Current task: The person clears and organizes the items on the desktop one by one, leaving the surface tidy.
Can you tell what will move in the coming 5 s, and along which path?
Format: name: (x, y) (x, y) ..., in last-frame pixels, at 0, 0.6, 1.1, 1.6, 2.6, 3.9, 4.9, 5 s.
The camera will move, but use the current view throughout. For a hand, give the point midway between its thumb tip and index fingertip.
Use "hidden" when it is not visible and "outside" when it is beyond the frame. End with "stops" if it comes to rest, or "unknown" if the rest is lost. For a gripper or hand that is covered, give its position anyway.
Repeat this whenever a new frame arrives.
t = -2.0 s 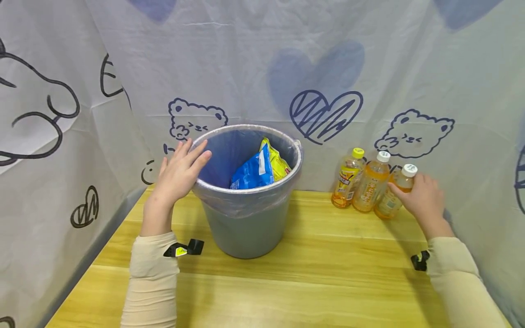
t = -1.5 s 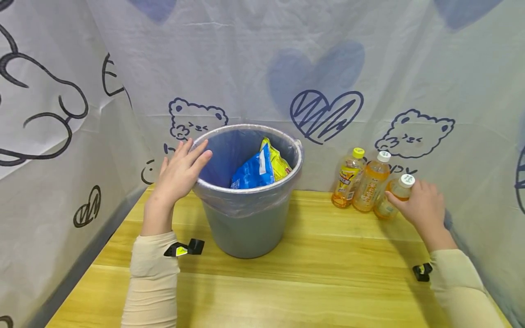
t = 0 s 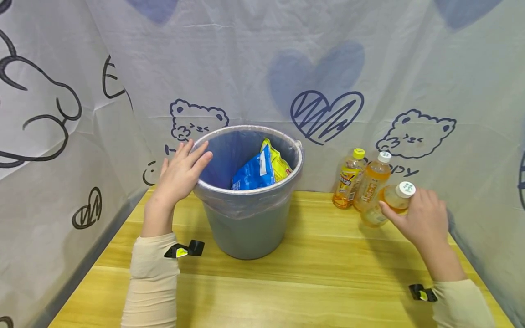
white-capped orange-label bottle: (387, 204) (378, 201) (374, 194) (369, 186) (350, 161) (309, 153) (291, 156) (289, 156)
right hand: (386, 200) (379, 196) (377, 192) (377, 185) (357, 166) (319, 162) (310, 157) (309, 156)

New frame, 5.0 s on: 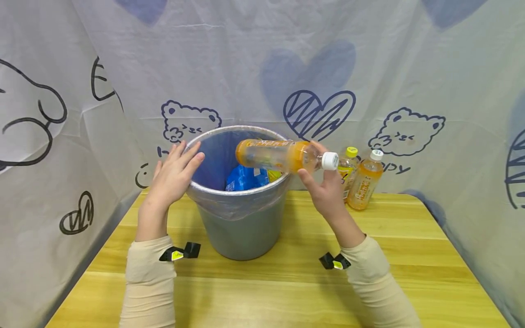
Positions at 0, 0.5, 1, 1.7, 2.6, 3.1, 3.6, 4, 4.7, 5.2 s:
white-capped orange-label bottle: (283, 156) (237, 186) stops
right hand: (302, 156) (295, 159) (297, 166) (312, 176) (333, 182) (350, 181) (365, 178) (372, 174) (371, 170) (365, 166)

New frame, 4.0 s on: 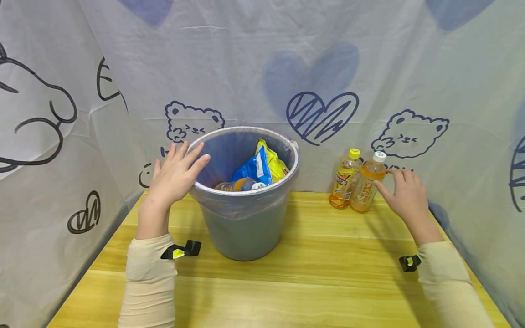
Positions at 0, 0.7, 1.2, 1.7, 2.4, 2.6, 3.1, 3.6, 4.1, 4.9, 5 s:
white-capped orange-label bottle: (367, 183) (367, 183) (367, 183) (367, 183) (369, 186) (370, 188) (373, 192) (373, 199) (371, 204) (362, 203) (360, 203)
right hand: (375, 176) (374, 172) (368, 168) (365, 168) (367, 173) (367, 176) (368, 185) (370, 194) (368, 200) (359, 199) (357, 197)

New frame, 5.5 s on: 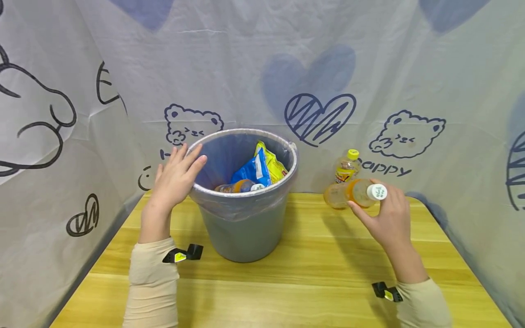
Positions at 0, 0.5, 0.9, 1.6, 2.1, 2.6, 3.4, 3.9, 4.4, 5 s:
white-capped orange-label bottle: (354, 193) (346, 183) (337, 175) (326, 160) (319, 151) (309, 148) (281, 159) (274, 163) (263, 166) (246, 168)
right hand: (354, 191) (348, 181) (339, 174) (326, 163) (318, 159) (310, 158) (289, 167) (285, 167) (284, 166) (286, 170)

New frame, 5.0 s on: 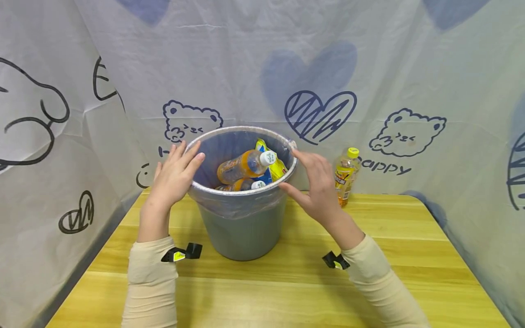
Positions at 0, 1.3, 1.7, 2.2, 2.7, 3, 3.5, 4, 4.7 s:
right hand: (285, 168) (322, 173) (336, 176) (348, 178) (353, 175) (352, 169) (346, 163) (342, 162) (340, 166)

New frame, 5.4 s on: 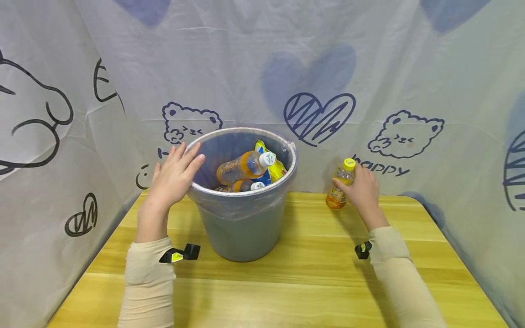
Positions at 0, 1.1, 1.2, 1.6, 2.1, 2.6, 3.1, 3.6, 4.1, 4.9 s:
yellow-capped iced tea bottle: (340, 184) (335, 197) (333, 197) (332, 196) (332, 190) (331, 182) (325, 169) (316, 157) (312, 149) (292, 148)
right hand: (338, 173) (331, 188) (329, 188) (328, 189) (329, 184) (327, 178) (322, 168) (313, 160) (309, 155) (298, 160)

